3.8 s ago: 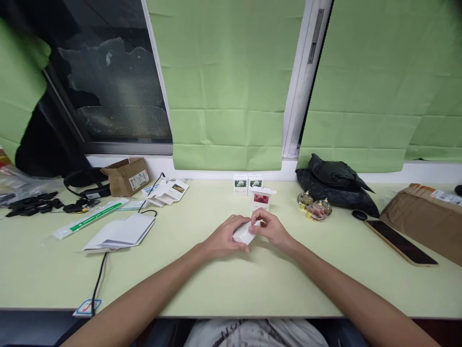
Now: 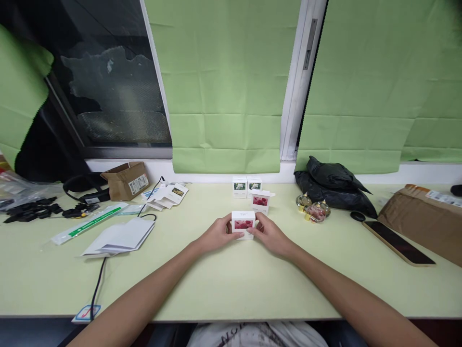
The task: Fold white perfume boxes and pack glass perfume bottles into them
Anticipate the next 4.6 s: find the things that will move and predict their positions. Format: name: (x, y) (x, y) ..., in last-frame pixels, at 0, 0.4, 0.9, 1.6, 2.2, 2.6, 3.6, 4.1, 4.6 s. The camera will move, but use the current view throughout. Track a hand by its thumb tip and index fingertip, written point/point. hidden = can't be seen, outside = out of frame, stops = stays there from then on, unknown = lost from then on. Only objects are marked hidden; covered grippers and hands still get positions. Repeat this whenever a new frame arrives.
white perfume box with red picture: (243, 226) (230, 210) (220, 204) stops
pink glass perfume bottle: (317, 212) (317, 212) (317, 212) (317, 212) (317, 212) (317, 212) (300, 212) (292, 213) (257, 229)
left hand: (244, 233)/(243, 220) (230, 216)/(228, 208) (220, 209)/(216, 205) (222, 211)/(216, 206) (237, 223)/(231, 229) (238, 229)/(230, 233) (238, 229)/(230, 233) (238, 229)/(230, 233) (243, 236)/(238, 232)
right hand: (250, 228)/(250, 225) (250, 228)/(253, 220) (252, 228)/(254, 223) (250, 235)/(248, 224) (259, 224)/(261, 228) (257, 229)/(261, 231) (314, 204)/(314, 202) (294, 205)/(292, 203) (257, 221)/(255, 224)

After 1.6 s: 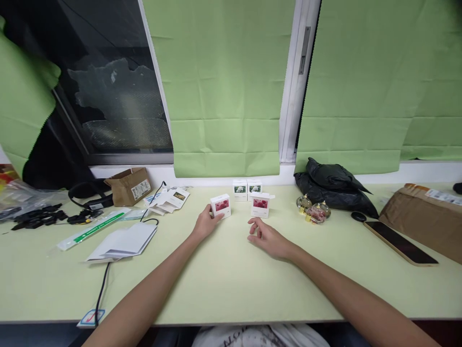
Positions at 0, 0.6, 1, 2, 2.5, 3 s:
pink glass perfume bottle: (317, 214) (317, 214) (317, 214) (300, 214) (293, 214) (257, 231)
left hand: (224, 214)/(217, 209) (238, 226)/(232, 232) (240, 232)/(231, 236) (239, 232)/(231, 236) (239, 232)/(231, 236) (244, 239)/(239, 234)
right hand: (251, 237)/(249, 226) (260, 227)/(262, 231) (259, 231)/(262, 233) (315, 206)/(315, 203) (295, 207)/(293, 205) (258, 223)/(255, 227)

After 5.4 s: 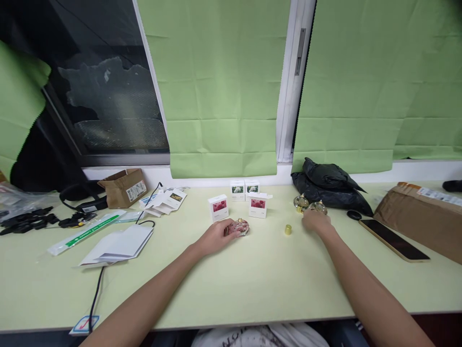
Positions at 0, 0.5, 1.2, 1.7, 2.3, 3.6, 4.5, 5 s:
pink glass perfume bottle: (240, 228) (242, 231) (246, 235) stops
left hand: (240, 232)/(233, 234) (243, 236)/(236, 236) (249, 240)/(244, 240) stops

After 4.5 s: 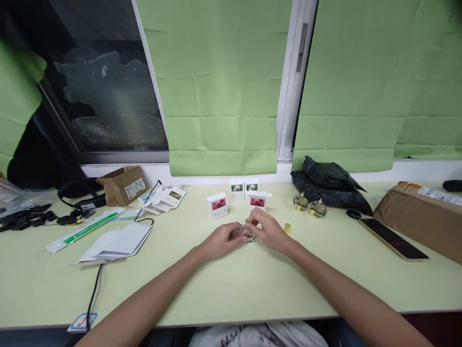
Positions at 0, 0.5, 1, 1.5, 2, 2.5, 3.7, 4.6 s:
gold perfume cap: (287, 227) (287, 227) (287, 227) (287, 227) hidden hidden (247, 222) (247, 223)
right hand: (250, 224)/(250, 227) (252, 222)/(246, 221) (248, 223)/(247, 224) (248, 223)/(247, 223) (268, 215)/(269, 216) (269, 221)/(267, 221) (251, 227)/(244, 220) (251, 228)/(245, 220)

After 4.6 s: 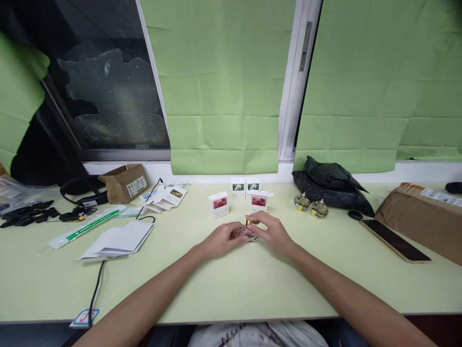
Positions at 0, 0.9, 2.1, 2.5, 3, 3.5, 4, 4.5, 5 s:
right hand: (252, 227)/(246, 219) (252, 227)/(246, 220) (251, 230)/(247, 216) (250, 233)/(246, 217) (250, 234)/(246, 219) (249, 235)/(247, 225) (249, 235)/(249, 229) (250, 235)/(248, 226) (259, 217)/(259, 218)

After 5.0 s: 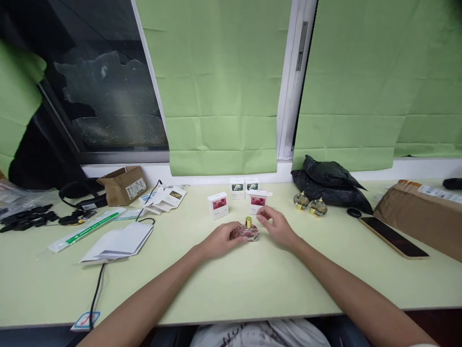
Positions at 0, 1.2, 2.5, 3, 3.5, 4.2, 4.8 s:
white perfume box with red picture: (258, 201) (247, 212) (241, 214) (239, 210) (244, 222) (246, 224) (249, 226)
pink glass perfume bottle: (248, 233) (248, 233) (246, 234) (258, 210) (252, 216) (248, 219) (249, 216)
gold perfume cap: (248, 222) (248, 224) (249, 224) (270, 209) (264, 214) (258, 220) (257, 210)
left hand: (248, 238)/(241, 238) (237, 222)/(235, 214) (235, 219)/(229, 204) (231, 218)/(229, 204) (233, 224)/(240, 213) (234, 225)/(240, 214) (241, 228)/(245, 217)
right hand: (259, 217)/(258, 218) (253, 221)/(252, 213) (248, 234)/(249, 231) (263, 216)/(263, 208) (257, 221)/(255, 211) (254, 225)/(250, 215) (256, 220)/(254, 208)

